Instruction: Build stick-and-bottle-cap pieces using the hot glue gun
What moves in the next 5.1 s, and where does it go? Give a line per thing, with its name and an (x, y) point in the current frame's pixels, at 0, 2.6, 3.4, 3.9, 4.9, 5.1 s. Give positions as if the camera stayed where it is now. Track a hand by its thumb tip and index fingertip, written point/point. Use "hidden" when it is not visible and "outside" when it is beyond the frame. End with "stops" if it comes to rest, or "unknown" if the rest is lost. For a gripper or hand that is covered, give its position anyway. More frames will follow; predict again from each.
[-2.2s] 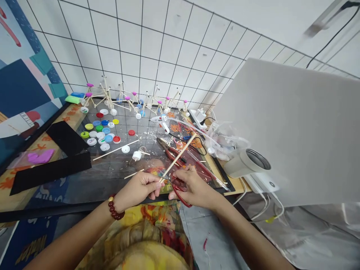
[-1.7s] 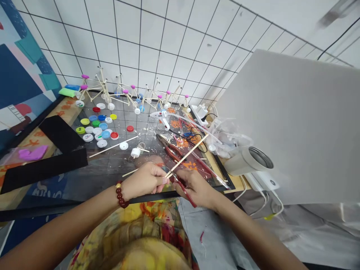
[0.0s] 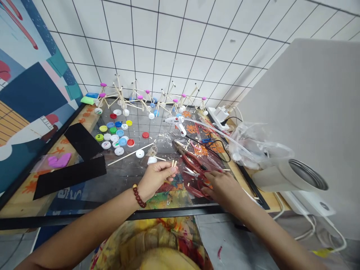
red-handled scissors: (198, 182) (209, 175) stops
short wooden stick piece: (173, 164) hidden (166, 165) (163, 155) (165, 161) (165, 161)
short wooden stick piece: (175, 164) hidden hidden (166, 155) (167, 161) (167, 161)
left hand: (180, 169)/(178, 172) (137, 118)/(137, 117) (166, 158)/(165, 162) (168, 161)/(165, 165) (172, 166)/(170, 172) (171, 167)/(168, 175)
right hand: (204, 186)/(205, 182) (193, 189)/(191, 188) (168, 157)/(165, 163) (165, 160)/(162, 156) (165, 160)/(164, 162) (165, 164)/(163, 163)

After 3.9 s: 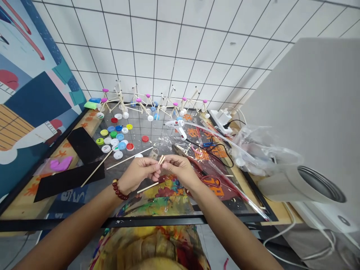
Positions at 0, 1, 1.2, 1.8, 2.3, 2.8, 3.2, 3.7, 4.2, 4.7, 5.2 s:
short wooden stick piece: (160, 160) (162, 166) (162, 166) (163, 169) (165, 177) (165, 177) (164, 176) (164, 176) (164, 169) (163, 171) (161, 168)
short wooden stick piece: (163, 160) (164, 166) (164, 166) (164, 169) hidden hidden hidden hidden (166, 169) (164, 171) (162, 168)
left hand: (165, 166)/(162, 170) (168, 172)/(167, 177) (168, 173)/(165, 180) (170, 175)/(169, 180) (172, 180)/(170, 188) (171, 178)/(171, 185) (172, 177)/(170, 184) (172, 176)/(169, 182) (169, 173)/(170, 173) (169, 176)/(171, 179) (167, 173)/(169, 176)
right hand: (161, 165)/(159, 161) (162, 165)/(162, 168) (162, 169)/(161, 168) (163, 167)/(162, 170) (163, 172)/(164, 176) (165, 173)/(162, 171) (162, 171)/(165, 174) (163, 170)/(164, 174) (171, 160)/(170, 161) (165, 168)/(164, 169) (159, 182)/(156, 158)

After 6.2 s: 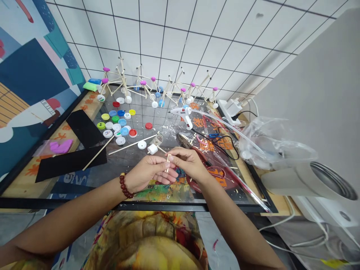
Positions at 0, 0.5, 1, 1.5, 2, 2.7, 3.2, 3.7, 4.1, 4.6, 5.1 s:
red-handled scissors: (214, 175) (214, 175) (214, 175) (206, 177) (207, 182) (206, 174) (216, 166) (226, 162) stops
short wooden stick piece: (168, 160) (158, 147) (155, 152) (166, 163) hidden hidden (179, 158) (177, 164) (174, 168) (170, 173) (170, 173)
short wooden stick piece: (169, 160) (169, 151) (164, 159) (172, 164) hidden hidden (186, 158) (182, 161) (180, 165) (176, 169) (176, 169)
left hand: (174, 163)/(175, 170) (164, 152)/(165, 156) (164, 151)/(165, 156) (176, 164)/(179, 168) (180, 162)/(184, 168) (187, 159)/(189, 172) (189, 156)/(192, 162) (183, 156)/(190, 159) (177, 170)/(177, 182) (154, 152)/(155, 137) (156, 151)/(157, 143)
right hand: (168, 158)/(165, 158) (176, 154)/(175, 152) (168, 168)/(165, 167) (217, 182)/(207, 171) (209, 185)/(206, 173) (204, 176)/(203, 168) (215, 165)/(215, 165) (224, 163)/(223, 161) (181, 168)/(174, 168) (173, 154)/(170, 153) (168, 149)/(166, 152)

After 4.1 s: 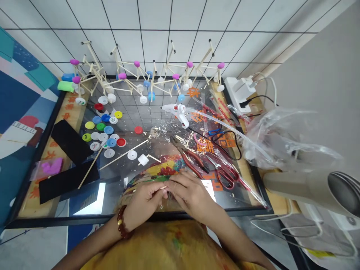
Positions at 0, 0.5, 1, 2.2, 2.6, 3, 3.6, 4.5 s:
left hand: (167, 188)/(167, 199) (142, 169)/(140, 156) (146, 164)/(147, 155) (150, 165)/(149, 155) (148, 165)/(148, 157) (149, 166)/(146, 156) (147, 165)/(142, 152) (149, 165)/(147, 156)
right hand: (170, 189)/(164, 186) (163, 168)/(162, 164) (159, 159)/(158, 161) (158, 159)/(157, 158) (163, 160)/(157, 160) (160, 158)/(156, 159) stops

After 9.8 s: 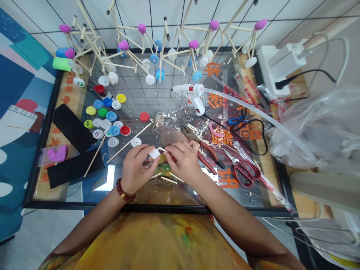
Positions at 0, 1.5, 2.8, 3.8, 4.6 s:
short wooden stick piece: (177, 177) (174, 177) (168, 165) (173, 161) (169, 162)
left hand: (156, 158)/(155, 148) (120, 191)/(123, 191) (167, 170)/(161, 178) (142, 170)/(146, 167) (142, 170)/(145, 167)
right hand: (166, 151)/(165, 150) (181, 184)/(179, 182) (177, 171)/(171, 165) (172, 172)/(167, 166) (168, 169)/(176, 150)

